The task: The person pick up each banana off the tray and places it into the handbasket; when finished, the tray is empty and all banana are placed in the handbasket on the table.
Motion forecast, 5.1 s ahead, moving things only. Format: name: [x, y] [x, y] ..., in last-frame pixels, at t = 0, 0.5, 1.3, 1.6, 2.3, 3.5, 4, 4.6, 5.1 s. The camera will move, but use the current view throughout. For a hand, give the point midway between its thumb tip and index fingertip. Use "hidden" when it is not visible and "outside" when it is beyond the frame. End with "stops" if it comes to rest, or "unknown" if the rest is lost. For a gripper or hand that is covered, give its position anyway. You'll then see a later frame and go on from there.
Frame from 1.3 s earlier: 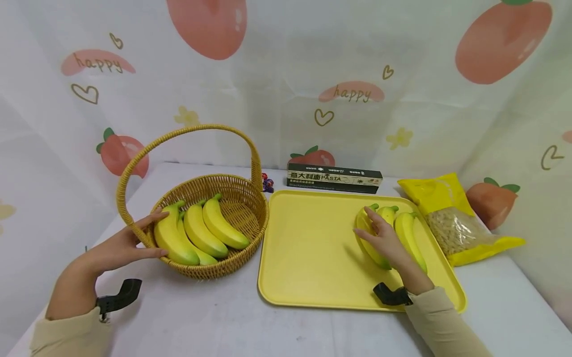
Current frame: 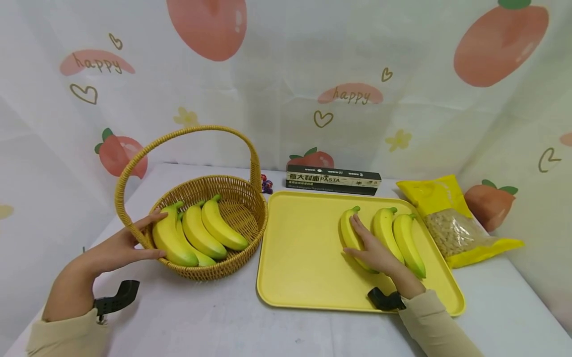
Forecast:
yellow banana: [351, 237] [349, 232] [293, 216] [258, 215] [201, 213] [191, 234] stops
right hand: [346, 234] [346, 230] [292, 220] [259, 220] [194, 211] [191, 227] [239, 220] [327, 221] [370, 219]

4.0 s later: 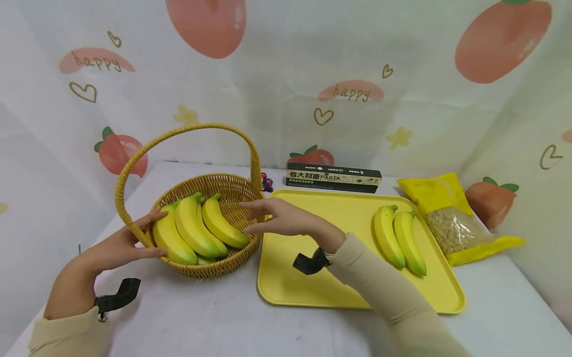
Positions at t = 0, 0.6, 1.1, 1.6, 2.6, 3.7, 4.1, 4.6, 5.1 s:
yellow banana: [385, 236] [385, 236] [385, 236] [382, 237] [367, 233] [311, 215] [279, 218] [241, 206] [210, 206]
right hand: [239, 218] [328, 219] [371, 217] [376, 220] [366, 231] [310, 218] [279, 222] [236, 205] [203, 203]

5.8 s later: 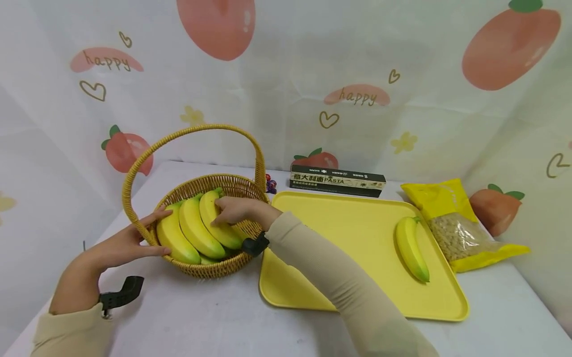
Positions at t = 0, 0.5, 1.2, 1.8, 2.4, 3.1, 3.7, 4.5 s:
yellow banana: [408, 247] [408, 247] [408, 247] [408, 247] [408, 247] [408, 248] [405, 244] [342, 221]
right hand: [210, 222] [210, 221] [272, 215] [356, 223] [427, 221] [409, 237] [404, 236] [337, 215]

